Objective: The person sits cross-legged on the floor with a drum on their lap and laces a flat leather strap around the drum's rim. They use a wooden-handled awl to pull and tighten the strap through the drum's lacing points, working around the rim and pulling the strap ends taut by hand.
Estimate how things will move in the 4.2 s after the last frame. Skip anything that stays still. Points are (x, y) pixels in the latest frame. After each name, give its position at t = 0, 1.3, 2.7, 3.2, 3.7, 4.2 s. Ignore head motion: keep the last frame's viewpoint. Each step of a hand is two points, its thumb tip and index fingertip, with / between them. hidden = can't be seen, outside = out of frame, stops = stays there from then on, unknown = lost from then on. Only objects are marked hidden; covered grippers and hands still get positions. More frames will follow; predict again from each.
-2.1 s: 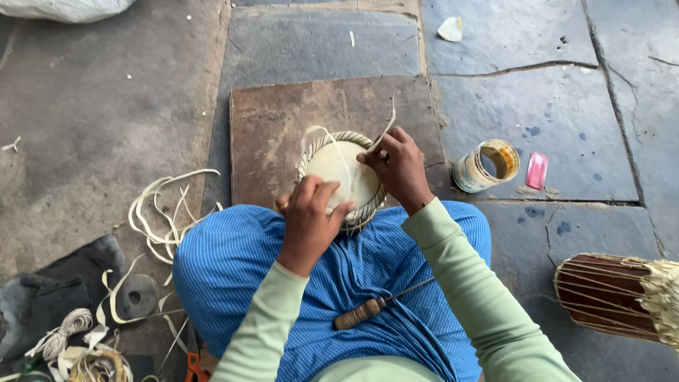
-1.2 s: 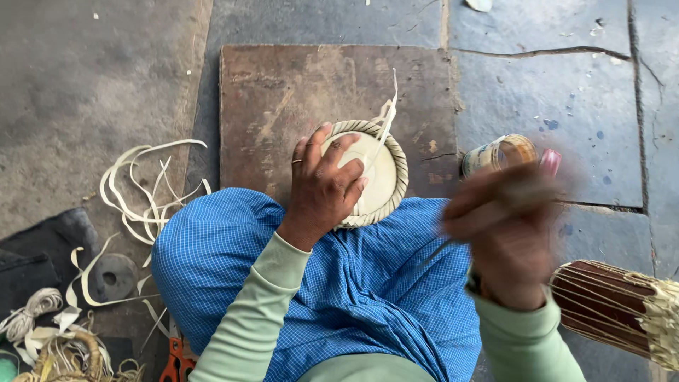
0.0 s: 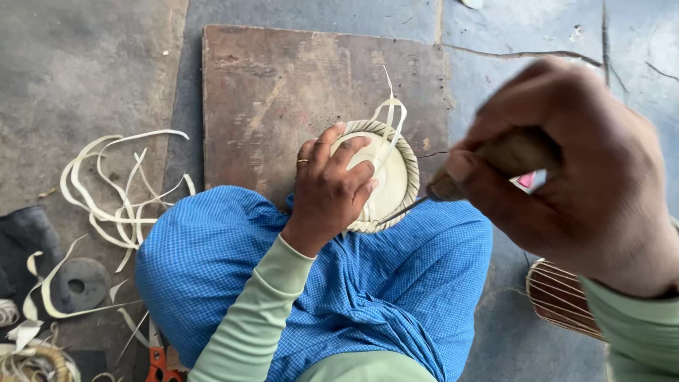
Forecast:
wooden-handled awl: (472, 175) (511, 285) (497, 283) (435, 345) (438, 312) (408, 313)
flat cream leather strap: (389, 127) (378, 141) (378, 141) (378, 148) (382, 142) (380, 137)
left hand: (375, 181)/(366, 173) (369, 183)/(357, 182) (368, 184)/(357, 182) (368, 188)/(355, 188) (366, 182)/(355, 181) (364, 178)/(354, 178)
right hand: (461, 159)/(494, 132) (533, 313)/(498, 266) (522, 307)/(486, 268) (441, 350)/(435, 318) (434, 336)/(428, 295) (424, 309)/(406, 293)

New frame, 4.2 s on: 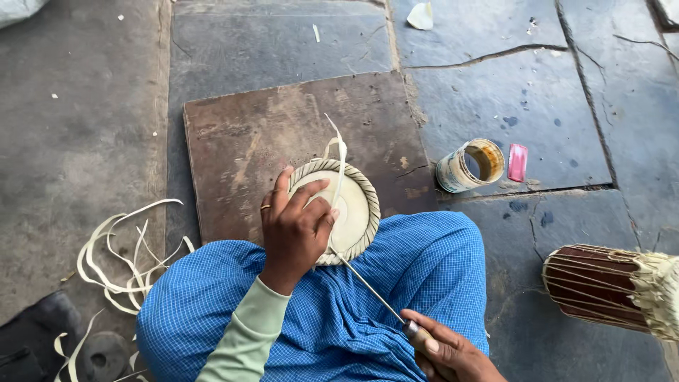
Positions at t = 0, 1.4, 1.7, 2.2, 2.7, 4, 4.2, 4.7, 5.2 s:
wooden-handled awl: (418, 336) (428, 338) (433, 323) (421, 299) (391, 240) (421, 325) (423, 326) (417, 316) (414, 312)
flat cream leather strap: (341, 172) (372, 285) (395, 244) (338, 244) (363, 86) (339, 170) (340, 168) (283, 145) (283, 138)
left hand: (334, 212)/(325, 214) (347, 238)/(352, 237) (358, 217)/(345, 213) (329, 250)/(319, 252) unknown
right hand: (428, 330)/(411, 315) (413, 336)/(395, 326) (454, 301)/(429, 284) (393, 273)/(386, 266) (415, 198)/(412, 183) (392, 282)/(392, 224) (396, 285)/(392, 229) (406, 339)/(390, 283) (403, 328)/(386, 285)

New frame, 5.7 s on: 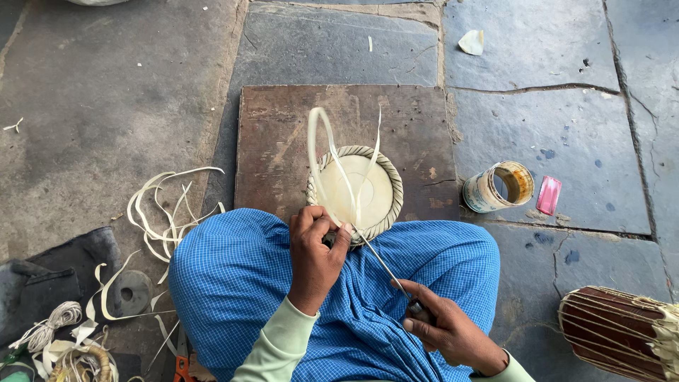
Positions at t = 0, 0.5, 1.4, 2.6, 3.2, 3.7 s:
wooden-handled awl: (416, 309) (430, 318) (416, 305) (410, 337) stops
flat cream leather strap: (325, 125) (328, 130) (328, 146) (366, 163) (356, 185) (397, 262)
left hand: (350, 226)/(338, 232) (353, 227)/(342, 228) (367, 238)/(358, 234) (358, 231)/(357, 222) (360, 233)/(358, 222) (354, 216)/(355, 197)
right hand: (404, 319)/(393, 281) (383, 256)/(378, 231) (415, 314)/(401, 297) (405, 255)/(408, 254) (377, 244)/(378, 253) (427, 296)/(426, 290)

